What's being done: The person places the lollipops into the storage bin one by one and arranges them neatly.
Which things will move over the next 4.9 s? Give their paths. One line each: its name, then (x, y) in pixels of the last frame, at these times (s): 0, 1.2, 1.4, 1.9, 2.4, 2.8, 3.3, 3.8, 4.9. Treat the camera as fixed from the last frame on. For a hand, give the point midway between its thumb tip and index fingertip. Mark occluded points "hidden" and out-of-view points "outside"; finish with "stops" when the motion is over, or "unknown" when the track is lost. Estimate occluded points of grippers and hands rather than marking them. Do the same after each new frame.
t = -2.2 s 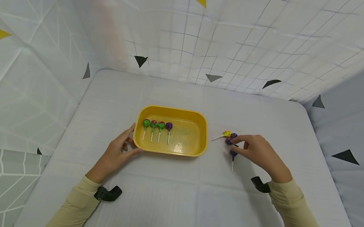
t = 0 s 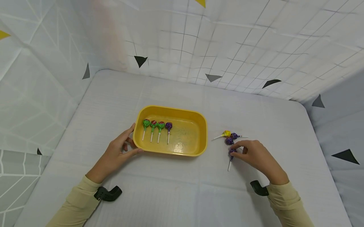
purple lollipop: (231, 156) (230, 148) (228, 145) (225, 138) (219, 133) (213, 130) (205, 129) (196, 128) (181, 127)
right hand: (235, 153) (233, 145) (232, 142) (228, 135) (222, 131) (215, 129) (207, 127) (197, 127) (182, 126)

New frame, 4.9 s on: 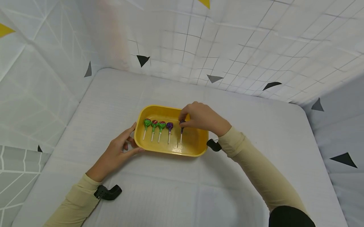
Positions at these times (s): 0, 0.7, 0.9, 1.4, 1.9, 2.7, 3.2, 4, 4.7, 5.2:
purple lollipop: (182, 127) (176, 130) (176, 130) (176, 131) (175, 131) (175, 131) (179, 131) stops
right hand: (184, 126) (178, 126) (177, 127) (177, 127) (177, 128) (178, 127) (179, 126) (180, 126) (188, 123) (200, 127)

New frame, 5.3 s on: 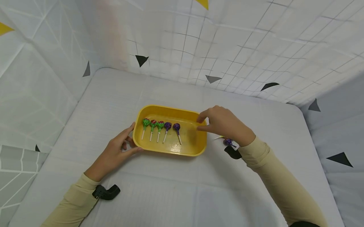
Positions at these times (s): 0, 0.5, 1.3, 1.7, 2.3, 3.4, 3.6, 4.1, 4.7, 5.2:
right hand: (200, 127) (211, 130) (229, 138) (234, 140) (233, 142) (228, 146) (228, 146) (228, 146) (229, 144) (227, 140)

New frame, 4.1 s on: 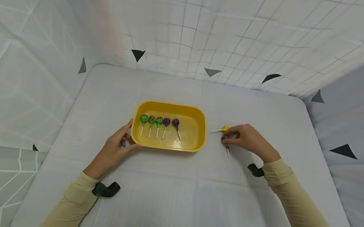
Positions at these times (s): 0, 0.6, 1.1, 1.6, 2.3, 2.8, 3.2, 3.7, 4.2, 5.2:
purple lollipop: (226, 141) (225, 140) (223, 136) (219, 132) (213, 126) (205, 124) (200, 123) (193, 123) (189, 125) (184, 126)
right hand: (229, 141) (229, 140) (227, 135) (224, 131) (217, 125) (209, 122) (203, 121) (197, 121) (193, 122) (187, 123)

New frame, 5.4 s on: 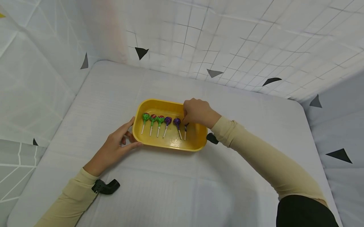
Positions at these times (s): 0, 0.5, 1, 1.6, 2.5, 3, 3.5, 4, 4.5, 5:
right hand: (188, 122) (187, 121) (187, 121) (187, 121) (203, 113) (222, 116) (229, 120) (233, 123) (237, 127) (238, 130)

